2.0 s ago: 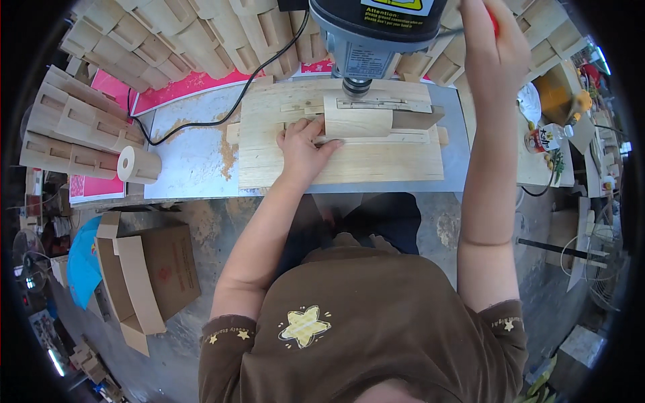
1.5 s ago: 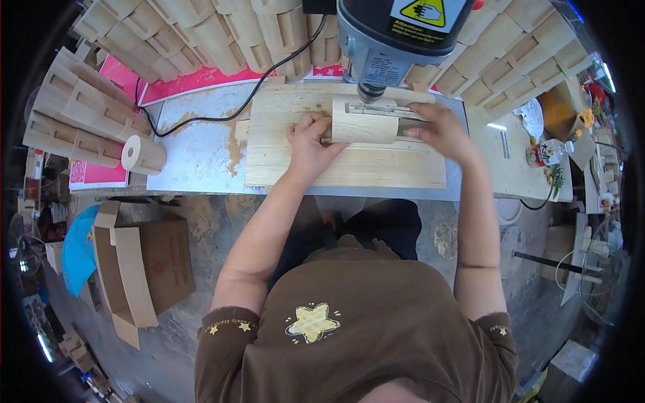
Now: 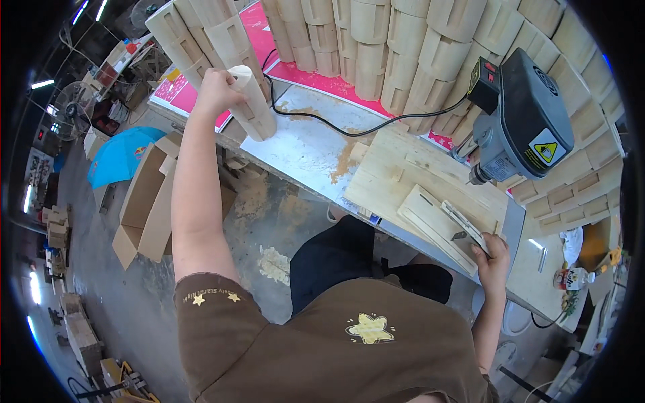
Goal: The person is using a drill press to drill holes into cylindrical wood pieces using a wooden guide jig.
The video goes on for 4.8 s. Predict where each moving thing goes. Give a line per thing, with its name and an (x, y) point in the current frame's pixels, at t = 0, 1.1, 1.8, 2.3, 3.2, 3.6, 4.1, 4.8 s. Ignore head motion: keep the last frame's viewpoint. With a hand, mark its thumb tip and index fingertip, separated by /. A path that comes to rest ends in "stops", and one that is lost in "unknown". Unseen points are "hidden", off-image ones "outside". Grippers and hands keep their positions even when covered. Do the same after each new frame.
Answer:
grooved wooden cylinder: hidden outside outside (394, 193) (430, 215) (455, 196) (436, 187) (433, 185)
wooden guide jig: (451, 228) (450, 233) (449, 234) (452, 225) (456, 234) (475, 211) (465, 205) (463, 202)
drill press lever with red knob: (570, 143) (570, 143) (570, 143) (570, 143) (570, 143) (570, 143) (570, 143) (547, 210)
left hand: (242, 100)/(230, 83) outside unknown
right hand: (476, 249)/(483, 236) (467, 251)/(477, 239) (464, 252)/(474, 241) (474, 235)/(481, 221) (462, 237)/(468, 221) (483, 215)/(489, 202) (509, 192)/(520, 179) (542, 192)/(540, 199)

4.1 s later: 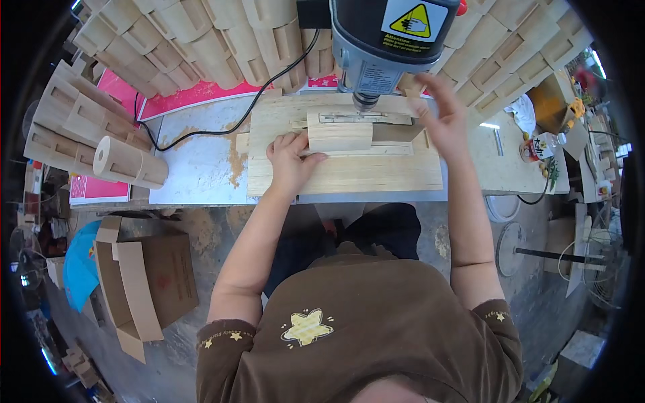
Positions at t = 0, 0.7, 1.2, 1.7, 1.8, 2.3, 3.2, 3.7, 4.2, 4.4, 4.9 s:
grooved wooden cylinder: (340, 132) (335, 131) (339, 132) (363, 133) (364, 133) (357, 130) (352, 128) (341, 142) (284, 163) (303, 163) (305, 166)
wooden guide jig: (380, 133) (377, 131) (379, 134) (400, 135) (402, 136) (395, 130) (391, 130) (380, 144) (371, 160) (370, 165) (372, 166)
drill press lever with red knob: (462, 7) (469, 98) (427, 133) (458, 4) (456, 2) (443, 124) (461, 1) (460, 5) (460, 5) hidden hidden
left hand: (323, 159)/(313, 134) (317, 156)/(312, 139) (321, 158)/(314, 139) (341, 159)/(330, 137) (343, 158)/(331, 137) (338, 156)/(327, 134) (344, 152)/(333, 134) (332, 162)/(321, 145) (261, 152)/(262, 164) (284, 151)/(279, 167) (287, 153)/(284, 169)
right hand: (416, 98)/(423, 77) (451, 80)/(453, 88) (410, 129)/(412, 121) outside/(450, 9) outside (425, 115)/(426, 119) outside/(430, 3) (398, 148)/(400, 130) (402, 156)/(404, 138) stops

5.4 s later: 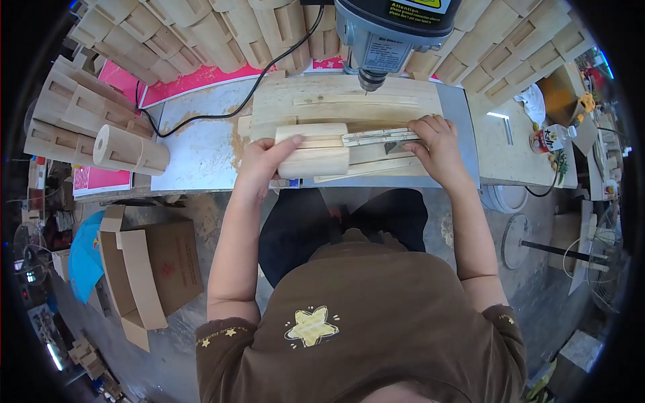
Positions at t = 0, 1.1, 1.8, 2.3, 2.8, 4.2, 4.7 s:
grooved wooden cylinder: (312, 150) (361, 135) (347, 115) (349, 111) (352, 109) (373, 111) (378, 102)
wooden guide jig: (381, 151) (398, 140) (390, 118) (391, 116) (397, 115) (404, 116) (413, 111)
drill press lever with red knob: hidden hidden hidden (494, 36) (434, 112) (426, 113) outside
left hand: (296, 135)/(288, 151) (343, 168)/(328, 136) (327, 143)/(317, 117) (327, 144)/(315, 119) (331, 140)/(320, 111) (351, 142)/(339, 113) (364, 135)/(353, 103)
right hand: (408, 145)/(409, 128) (408, 140)/(416, 114) (454, 45)/(463, 27) (475, 30)/(474, 42) (426, 105)/(421, 94) (420, 109)/(418, 100) outside

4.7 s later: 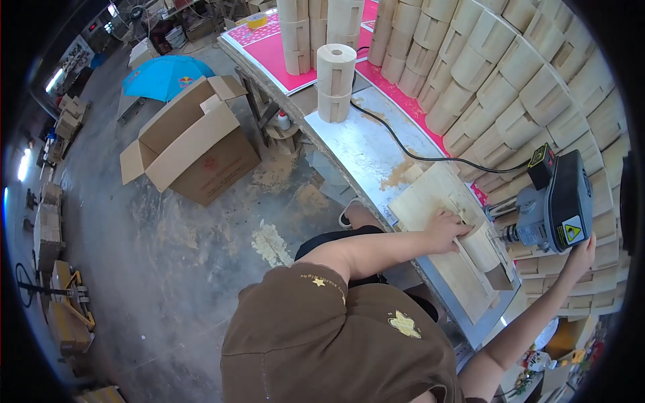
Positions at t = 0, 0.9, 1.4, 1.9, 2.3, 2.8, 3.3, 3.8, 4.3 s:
grooved wooden cylinder: (482, 245) (429, 213) (446, 239) (462, 250) (464, 232) (463, 232) (461, 233) (461, 232) (474, 245)
wooden guide jig: (493, 268) (468, 267) (464, 273) (475, 273) (479, 256) (480, 259) (479, 259) (478, 258) (488, 269)
drill press lever with red knob: (588, 242) (585, 235) (585, 235) (585, 235) (585, 235) (586, 241) (540, 278) (519, 279) (584, 243)
left hand: (454, 253)/(470, 230) (414, 217)/(415, 204) (447, 221)/(431, 225) (436, 255)/(448, 234) (438, 240)/(452, 214) (438, 235)/(449, 215) (436, 236)/(447, 215) (437, 235)/(448, 216) (447, 247)/(459, 228)
right hand: (586, 235)/(583, 231) (485, 286)/(495, 278) (481, 286)/(492, 277) (480, 280)/(493, 270) (485, 262)/(499, 251) (594, 221)/(587, 220) (538, 275)/(538, 270) (516, 275)/(520, 268) (588, 224)/(579, 230)

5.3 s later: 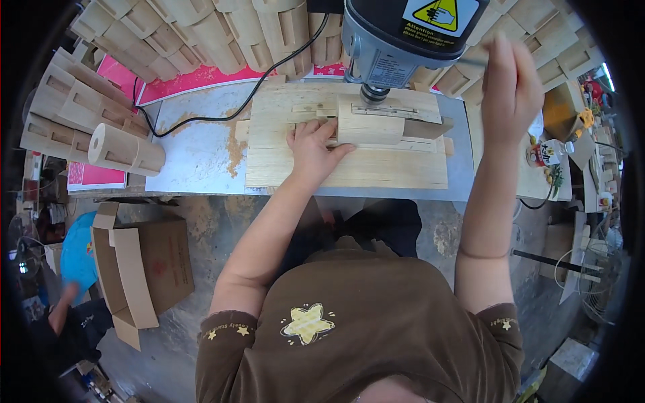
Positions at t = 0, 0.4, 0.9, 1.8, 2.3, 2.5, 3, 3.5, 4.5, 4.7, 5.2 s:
grooved wooden cylinder: (371, 122) (385, 122) (269, 131) (88, 125) (96, 121) (87, 136) (85, 131) stops
grooved wooden cylinder: hidden hidden hidden hidden hidden hidden hidden hidden (294, 168) (298, 164) (346, 149)
wooden guide jig: (411, 129) (423, 132) (386, 157) (379, 168) (377, 174) (371, 177) (373, 177) (371, 179) (376, 151) (377, 155) (385, 155)
drill press lever with red knob: (506, 69) hidden hidden hidden (484, 5) (484, 5) (484, 5) (484, 5) hidden hidden hidden
left hand: (350, 150)/(338, 122) (362, 149)/(349, 126) (247, 151)/(236, 129) (85, 122)/(75, 120) (89, 122)/(80, 123) (80, 125)/(62, 119) unknown
right hand: (491, 42)/(478, 40) (470, 47)/(466, 32) (424, 164)/(424, 150) (418, 174)/(420, 161) (416, 176)/(418, 162) (413, 181)/(413, 164) (410, 182)/(411, 168) (406, 184)/(409, 169) (414, 150)/(413, 134) (415, 147)/(412, 133) (411, 151)/(410, 135)

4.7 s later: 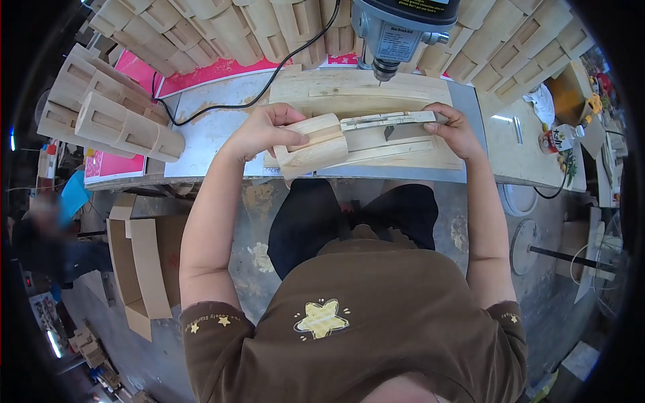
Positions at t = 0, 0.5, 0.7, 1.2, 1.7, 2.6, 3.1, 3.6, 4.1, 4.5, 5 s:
grooved wooden cylinder: (311, 146) (358, 130) (359, 128) (375, 101) (364, 101) (363, 104) (366, 108) (379, 108) (376, 112) (380, 110) (385, 106)
wooden guide jig: (388, 136) (396, 136) (398, 135) (411, 110) (406, 109) (404, 111) (405, 111) (418, 111) (410, 118) (417, 113) (420, 112)
drill press lever with red knob: hidden hidden hidden hidden hidden (450, 108) (496, 49) (488, 35) (433, 113) (474, 29) outside
left hand: (302, 140)/(302, 124) (334, 112)/(324, 99) (344, 149)/(319, 121) (356, 146)/(340, 109) (339, 135)/(330, 109) (339, 134)/(334, 110) (343, 135)/(336, 112) (361, 133)/(349, 109) (356, 135)/(348, 113) (360, 134)/(349, 112) (364, 130)/(355, 110)
right hand: (425, 127)/(421, 114) (422, 131)/(420, 116) (424, 135)/(425, 115) (432, 111)/(435, 93) (492, 26)/(489, 11) (441, 101)/(437, 91) (474, 19)/(473, 27) (474, 8)/(477, 23) (423, 106)/(425, 101) (460, 3)/(468, 17) (432, 95)/(435, 72)

